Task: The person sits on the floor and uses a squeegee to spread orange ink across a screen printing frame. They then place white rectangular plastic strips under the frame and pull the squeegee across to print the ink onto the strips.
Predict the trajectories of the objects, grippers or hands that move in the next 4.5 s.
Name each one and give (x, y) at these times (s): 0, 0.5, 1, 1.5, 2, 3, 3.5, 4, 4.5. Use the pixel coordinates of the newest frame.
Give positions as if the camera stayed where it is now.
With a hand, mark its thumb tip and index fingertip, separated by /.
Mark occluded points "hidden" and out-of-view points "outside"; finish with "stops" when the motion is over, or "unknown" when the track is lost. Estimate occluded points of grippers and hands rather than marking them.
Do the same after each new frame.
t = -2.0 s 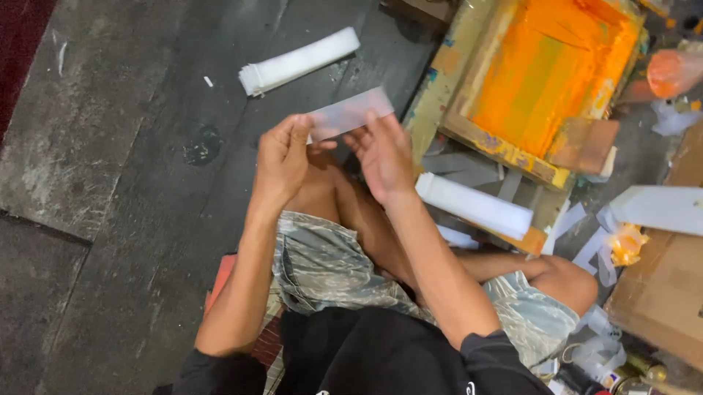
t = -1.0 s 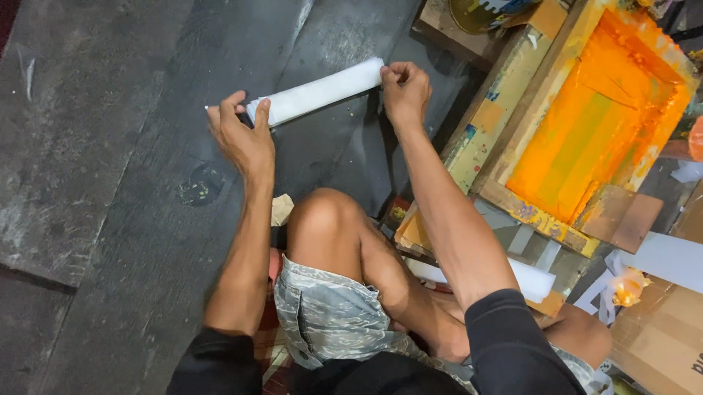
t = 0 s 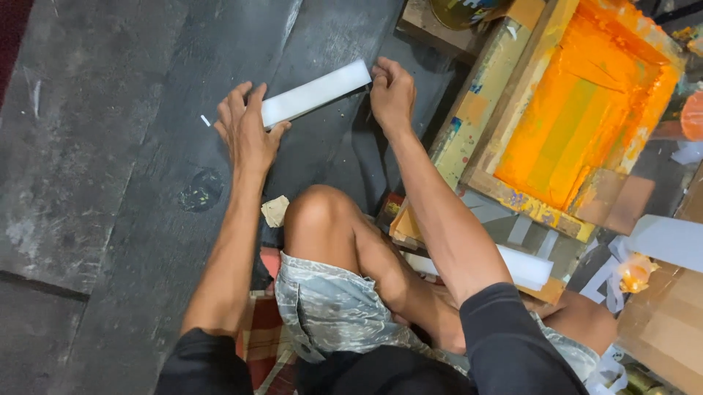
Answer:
stack of white plastic strips: (516, 266) (516, 266) (528, 277) (525, 281) (528, 278) (528, 272) (528, 271) (524, 272) (518, 269)
left hand: (284, 127)/(263, 89) (445, 212)/(447, 178) (458, 256)/(483, 235) (453, 255)/(473, 239) (486, 252)/(488, 253) (473, 249)/(481, 234) (474, 251)/(479, 241) (471, 247)/(472, 230) (483, 241)/(473, 238)
right hand: (382, 75)/(379, 59) (541, 217)/(541, 201) (517, 282)/(548, 262) (533, 286)/(548, 264) (528, 277)/(531, 270) (547, 286)/(575, 273) (545, 288)/(579, 269) (559, 280)/(580, 271) (555, 274)/(557, 266)

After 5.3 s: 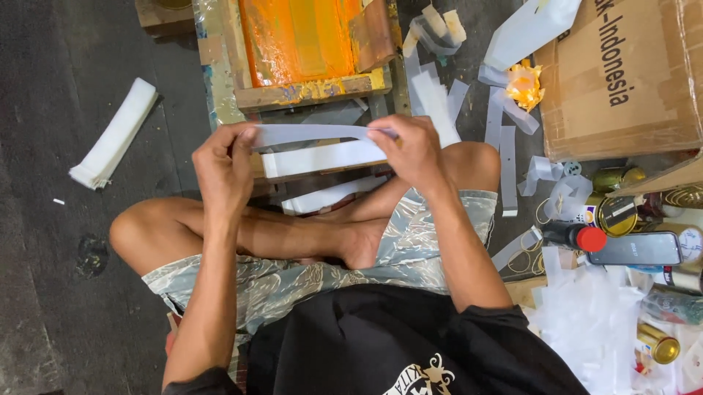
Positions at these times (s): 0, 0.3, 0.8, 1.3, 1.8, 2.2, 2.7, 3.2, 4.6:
translucent plastic strip: (316, 133) (349, 97) (349, 127) (332, 148) (351, 137) (356, 155) (305, 47) (306, 39) (302, 38)
wooden screen printing frame with orange ink: (304, 29) (304, 29) (304, 29) (304, 29) (304, 29) (285, 6) outside outside outside
left hand: (250, 128)/(259, 128) (267, 122)/(278, 120) (319, 128)/(324, 122) (314, 108)/(324, 117) (262, 102)/(222, 83) (251, 100)/(229, 78) outside outside (209, 14)/outside
right hand: (368, 132)/(366, 128) (376, 104)/(382, 96) (349, 116)/(346, 115) (331, 144)/(332, 135) (371, 147)/(365, 137) (371, 151)/(364, 145) (324, 124)/(318, 110) (311, 120)/(313, 94) (332, 114)/(324, 98)

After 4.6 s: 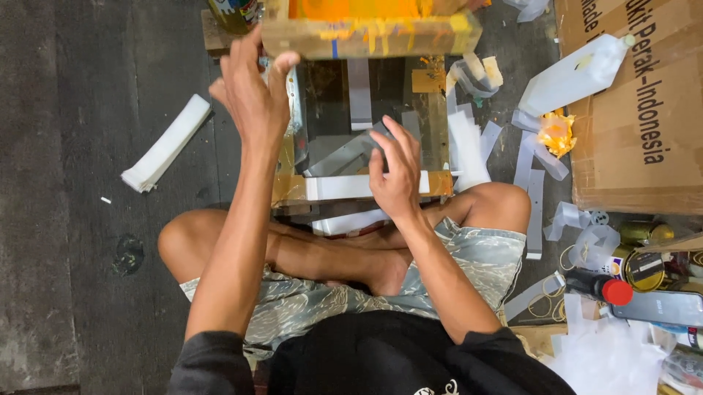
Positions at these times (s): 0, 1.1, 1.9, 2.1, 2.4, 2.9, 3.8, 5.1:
stack of white plastic strips: (360, 185) (367, 190) (372, 195) (371, 196) (368, 194) (375, 197) (364, 184) (364, 179)
wooden screen printing frame with orange ink: (371, 18) (360, 92) stops
left hand: (290, 59)/(269, 27) (330, 204)/(333, 179) (324, 208)/(334, 179) (330, 215)/(333, 180) (329, 210)/(327, 188) (352, 201)/(346, 197) (319, 193)/(312, 175) (310, 190)/(308, 181)
right hand: (377, 149)/(371, 134) (399, 199)/(395, 180) (391, 208)/(397, 180) (391, 203)/(397, 175) (393, 200)/(395, 174) (386, 202)/(394, 178) (410, 182)/(410, 179) (415, 181)/(420, 172)

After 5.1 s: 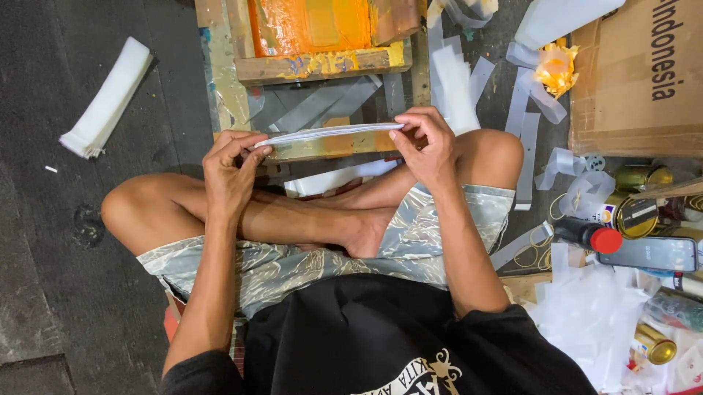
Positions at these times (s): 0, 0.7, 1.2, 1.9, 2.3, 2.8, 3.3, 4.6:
wooden screen printing frame with orange ink: (316, 16) (316, 16) (316, 16) (316, 16) (316, 16) (316, 16) (316, 16) outside
wooden squeegee: (394, 19) (394, 19) (394, 19) (394, 19) (394, 19) (394, 19) (394, 19) outside
left hand: (270, 146)/(267, 136) (272, 146)/(265, 142) (274, 147)/(266, 138) (271, 149)/(267, 141) (268, 145)/(265, 140) (272, 145)/(267, 130) (306, 158)/(305, 132) (257, 65)/(224, 35)
right hand: (391, 130)/(396, 120) (393, 131)/(393, 124) (394, 131)/(395, 124) (397, 133)/(394, 126) (396, 134)/(394, 121) (392, 134)/(389, 123) (378, 150)/(376, 127) (394, 1)/outside

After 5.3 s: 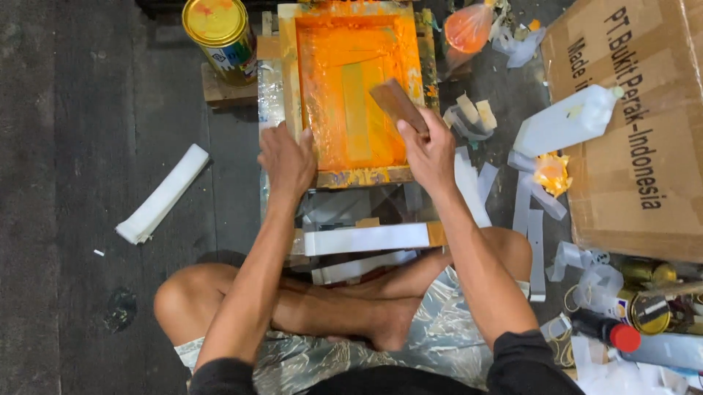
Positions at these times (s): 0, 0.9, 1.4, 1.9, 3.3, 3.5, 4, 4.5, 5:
wooden squeegee: (398, 108) (362, 150) (358, 97) (363, 137) (361, 110) (360, 56) (368, 163) (356, 55) (367, 165)
right hand: (400, 119)/(402, 112) (370, 158)/(362, 146) (364, 106)/(368, 96) (373, 145)/(371, 132) (368, 118)/(369, 98) (365, 63)/(368, 48) (374, 169)/(372, 155) (361, 59)/(367, 50) (373, 171)/(373, 156)

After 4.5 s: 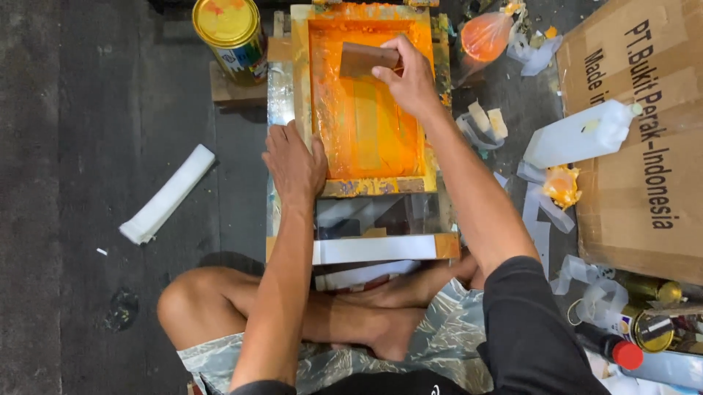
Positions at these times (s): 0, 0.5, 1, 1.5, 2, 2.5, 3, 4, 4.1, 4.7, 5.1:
wooden screen printing frame with orange ink: (365, 99) (368, 111) (366, 103) (371, 113) (398, 141) stops
wooden squeegee: (369, 61) (376, 175) (370, 65) (379, 174) (455, 163) (507, 191) (510, 194) (521, 201) (520, 201) (523, 203) (472, 178)
left hand: (313, 138)/(295, 127) (313, 138)/(296, 127) (313, 136)/(295, 126) (317, 140)/(295, 126) (369, 147)/(369, 128) (474, 203)/(472, 172) (483, 207)/(483, 177) (496, 214)/(497, 184) (493, 213)/(495, 182) (463, 196)/(484, 192) (415, 169)/(420, 157)
right hand: (375, 66)/(381, 57) (383, 182)/(383, 167) (375, 70)/(380, 61) (385, 179)/(385, 168) (468, 178)/(470, 172) (524, 209)/(522, 203) (526, 212)/(525, 205) (537, 219)/(537, 216) (535, 218)/(536, 215) (538, 221)/(539, 217) (482, 190)/(488, 183)

